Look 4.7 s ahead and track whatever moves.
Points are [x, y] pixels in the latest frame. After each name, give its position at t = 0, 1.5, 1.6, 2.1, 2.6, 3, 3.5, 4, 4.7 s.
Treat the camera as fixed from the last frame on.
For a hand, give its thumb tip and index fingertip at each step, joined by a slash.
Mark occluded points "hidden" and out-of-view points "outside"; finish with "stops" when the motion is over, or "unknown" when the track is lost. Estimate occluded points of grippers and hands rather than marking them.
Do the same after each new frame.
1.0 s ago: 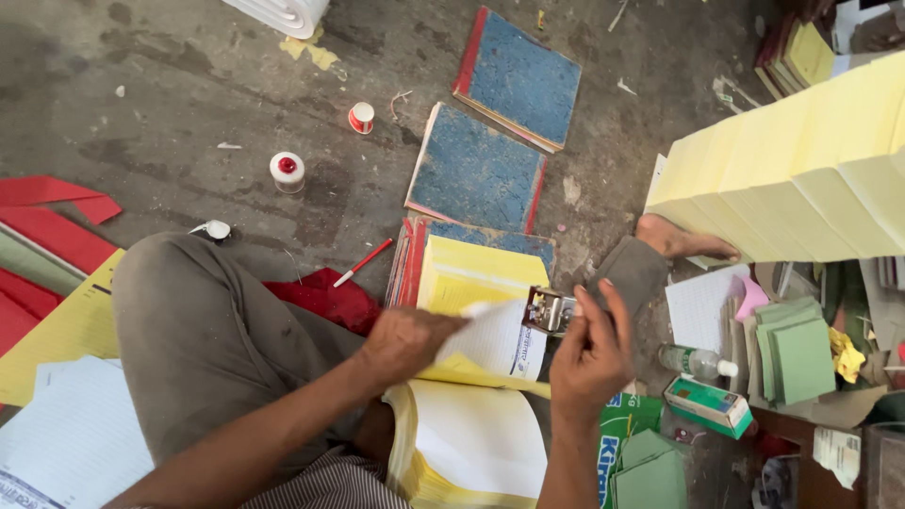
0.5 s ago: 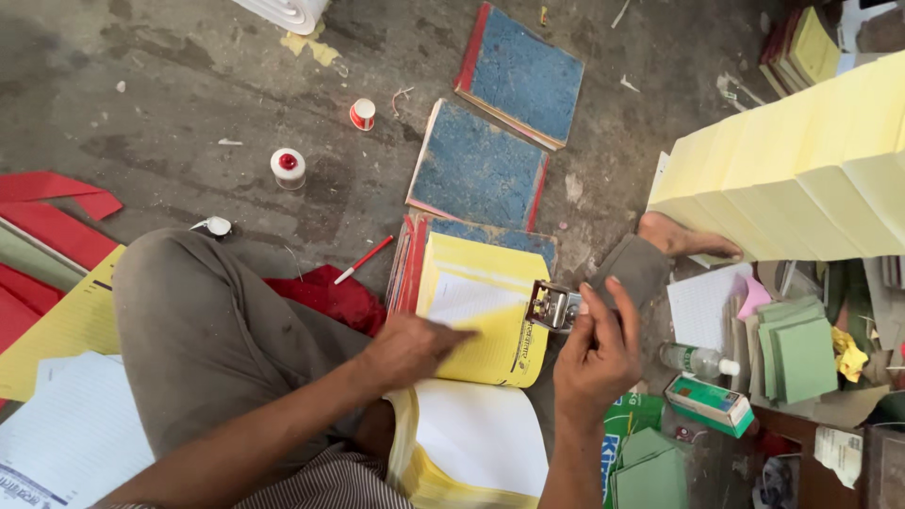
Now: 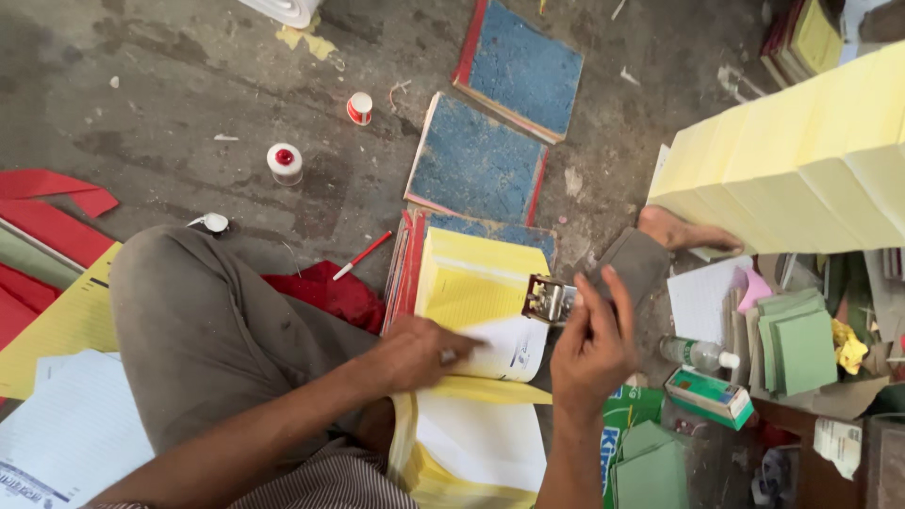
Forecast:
metal numbering stamp: [550, 300] [540, 294] [534, 308] [537, 315] [536, 314] [538, 307] [531, 307] [532, 310] [551, 312]
left hand: [459, 364]/[484, 348] [458, 375]/[483, 348] [456, 332]/[471, 301] [469, 344]/[482, 312] [452, 322]/[476, 293] [462, 371]/[491, 336] [461, 339]/[475, 307] [458, 334]/[475, 299] [443, 327]/[470, 310]
right hand: [586, 302]/[584, 285] [571, 292]/[570, 274] [560, 293]/[561, 271] [564, 299]/[563, 275] [563, 300]/[560, 279] [566, 298]/[564, 276] [558, 294]/[556, 270] [559, 294]/[559, 272] [584, 313]/[581, 291]

